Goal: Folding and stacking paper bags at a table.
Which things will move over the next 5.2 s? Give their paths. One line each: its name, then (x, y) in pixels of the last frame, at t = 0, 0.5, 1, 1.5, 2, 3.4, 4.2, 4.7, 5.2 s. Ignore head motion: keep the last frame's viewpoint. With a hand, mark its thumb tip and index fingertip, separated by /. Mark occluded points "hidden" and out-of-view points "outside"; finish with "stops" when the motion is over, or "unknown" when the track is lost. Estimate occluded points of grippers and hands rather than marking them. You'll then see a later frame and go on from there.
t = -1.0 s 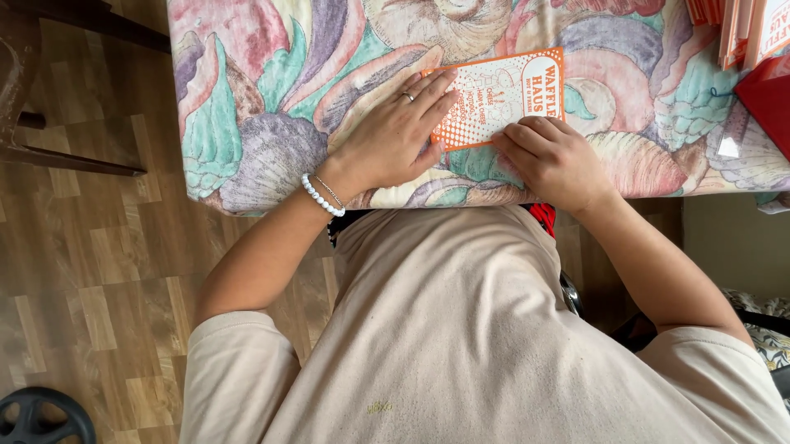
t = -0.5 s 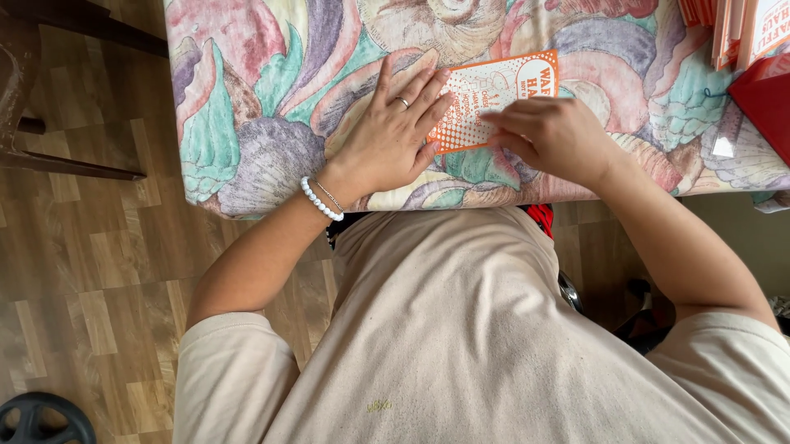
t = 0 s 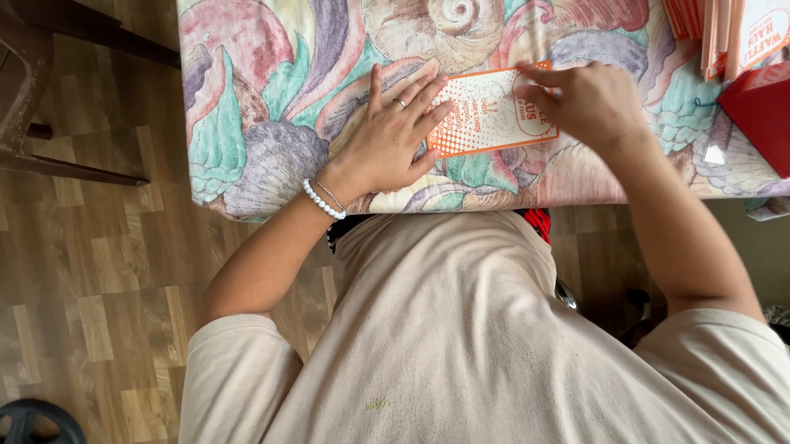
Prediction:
folded orange and white Waffle Haus paper bag: (491, 110) (490, 110) (489, 111) (494, 118) outside outside stops
left hand: (439, 153)/(453, 104) (440, 153)/(453, 105) (438, 152)/(454, 106) (453, 155)/(468, 83) (379, 122)/(356, 69) outside outside unknown
right hand: (517, 96)/(523, 68) (520, 144)/(494, 148) (525, 83)/(527, 66) (501, 89)/(511, 80) outside unknown

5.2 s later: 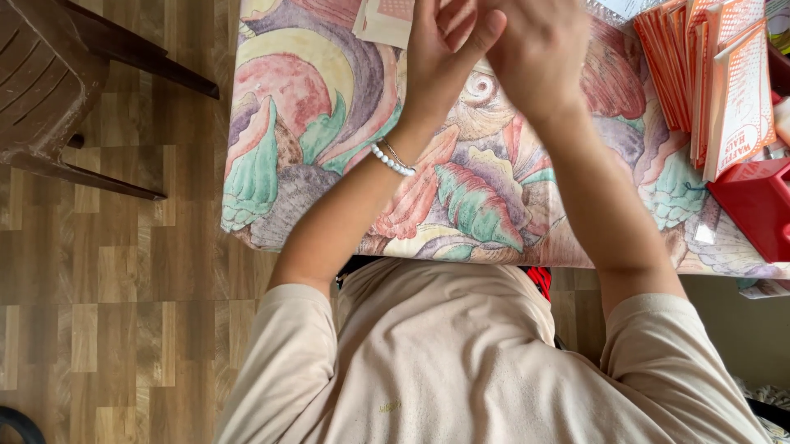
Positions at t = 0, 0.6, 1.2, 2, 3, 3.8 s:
bunch of unfolded printed paper sheets: (426, 20) (507, 129) (501, 136) (514, 149) (513, 136) (495, 173)
left hand: (496, 24)/outside (446, 124)/(443, 94) (433, 137)/(421, 98) (428, 144)/(438, 126) (431, 141)/(436, 123) (462, 133)/(476, 135)
right hand: outside/(496, 23) (538, 166)/(639, 78) (524, 154)/(544, 143) (541, 157)/(560, 144) (545, 151)/(563, 148) (551, 172)/(759, 109)

